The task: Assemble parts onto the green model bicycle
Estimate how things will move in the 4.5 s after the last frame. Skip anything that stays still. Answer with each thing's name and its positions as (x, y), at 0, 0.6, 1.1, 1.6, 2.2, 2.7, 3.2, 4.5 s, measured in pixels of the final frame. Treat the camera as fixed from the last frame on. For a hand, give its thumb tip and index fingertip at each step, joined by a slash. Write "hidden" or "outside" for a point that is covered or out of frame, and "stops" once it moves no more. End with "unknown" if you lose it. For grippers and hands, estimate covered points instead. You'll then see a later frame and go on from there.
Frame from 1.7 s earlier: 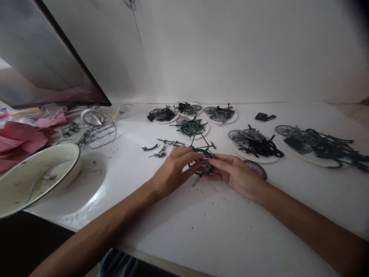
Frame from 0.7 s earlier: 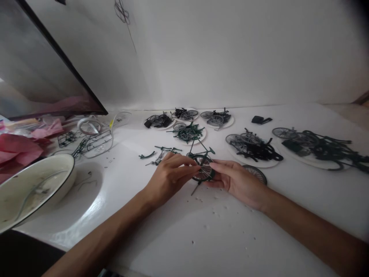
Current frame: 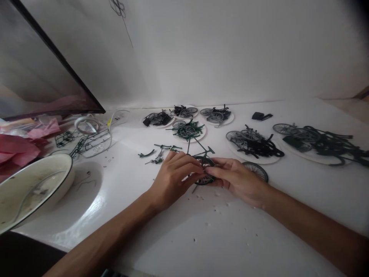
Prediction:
green model bicycle: (201, 162) (201, 163) (201, 162) (202, 162) (203, 162) (208, 151) (206, 153) (203, 154)
left hand: (204, 174)/(204, 174) (200, 171)/(207, 171) (197, 167)/(201, 165) (198, 169)/(202, 168) (201, 174)/(204, 172) (184, 175)/(186, 175) unknown
right hand: (208, 168)/(200, 163) (208, 166)/(199, 165) (207, 167)/(199, 161) (206, 165)/(200, 161) (207, 165)/(200, 161) (213, 157)/(209, 157) (212, 159)/(208, 159) (210, 160)/(206, 160)

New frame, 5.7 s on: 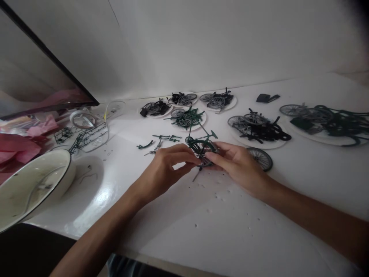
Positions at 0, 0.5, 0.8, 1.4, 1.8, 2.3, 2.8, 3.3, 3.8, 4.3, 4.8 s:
green model bicycle: (202, 146) (202, 148) (202, 148) (201, 149) (200, 151) (200, 151) (201, 153) (201, 155) (199, 158) stops
right hand: (206, 152)/(201, 148) (207, 155)/(200, 151) (207, 154)/(199, 149) (207, 155)/(200, 151) (206, 156)/(200, 147) (206, 154)/(198, 149) (207, 152)/(198, 152) stops

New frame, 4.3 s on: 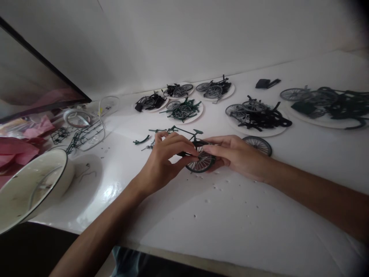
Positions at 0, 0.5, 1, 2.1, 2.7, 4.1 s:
left hand: (196, 158)/(197, 157) (196, 158)/(201, 155) (203, 165)/(206, 159) (198, 156)/(208, 153) (197, 155)/(204, 151) (201, 151)/(201, 151)

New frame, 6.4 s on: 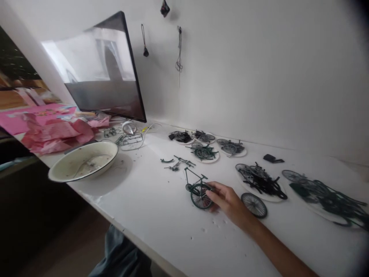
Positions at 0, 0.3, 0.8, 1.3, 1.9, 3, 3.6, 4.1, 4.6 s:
green model bicycle: (198, 190) (198, 190) (199, 187) (201, 184) (202, 183) (196, 188) (208, 178) (207, 185) (207, 184)
small green crank piece: hidden hidden hidden hidden hidden (172, 157) (184, 171) (195, 180) (196, 188)
right hand: (206, 188)/(201, 186) (204, 190)/(201, 186) (205, 190)/(203, 192) (207, 186)/(207, 188) (209, 185)/(207, 186) (205, 201)/(203, 200) (212, 180)/(209, 181) (211, 179)/(209, 180) unknown

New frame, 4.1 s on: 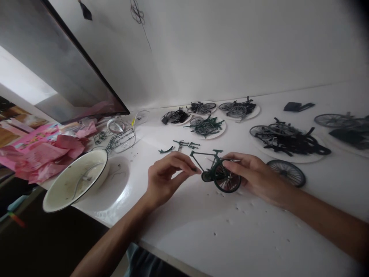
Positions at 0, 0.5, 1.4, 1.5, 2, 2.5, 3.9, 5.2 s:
green model bicycle: (218, 170) (217, 172) (217, 179) (217, 180) (217, 179) (218, 180) (221, 195) (221, 194)
small green crank piece: (199, 172) (204, 181) (207, 189) (207, 189) (210, 185) hidden hidden hidden
left hand: (195, 174)/(195, 175) (207, 185)/(205, 181) (206, 189)/(209, 187) (205, 190)/(210, 188) (206, 186)/(211, 185) (208, 187)/(216, 183) (211, 197)/(224, 193) (211, 197)/(225, 192)

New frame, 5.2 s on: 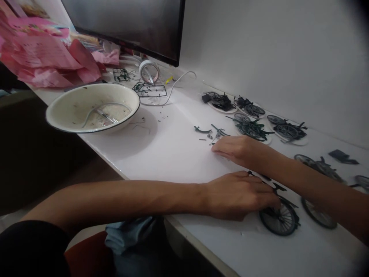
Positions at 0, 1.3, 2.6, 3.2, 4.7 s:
green model bicycle: (273, 207) (300, 207) (288, 200) (288, 200) (284, 191)
left hand: (257, 204)/(277, 207) (285, 212)/(297, 195) (282, 210)/(296, 201) (279, 207)/(296, 203) (269, 196)/(285, 196)
right hand: (221, 150)/(215, 156) (301, 211)/(310, 210) (303, 230)/(282, 217) (293, 224)/(280, 220) (364, 224)/(362, 219)

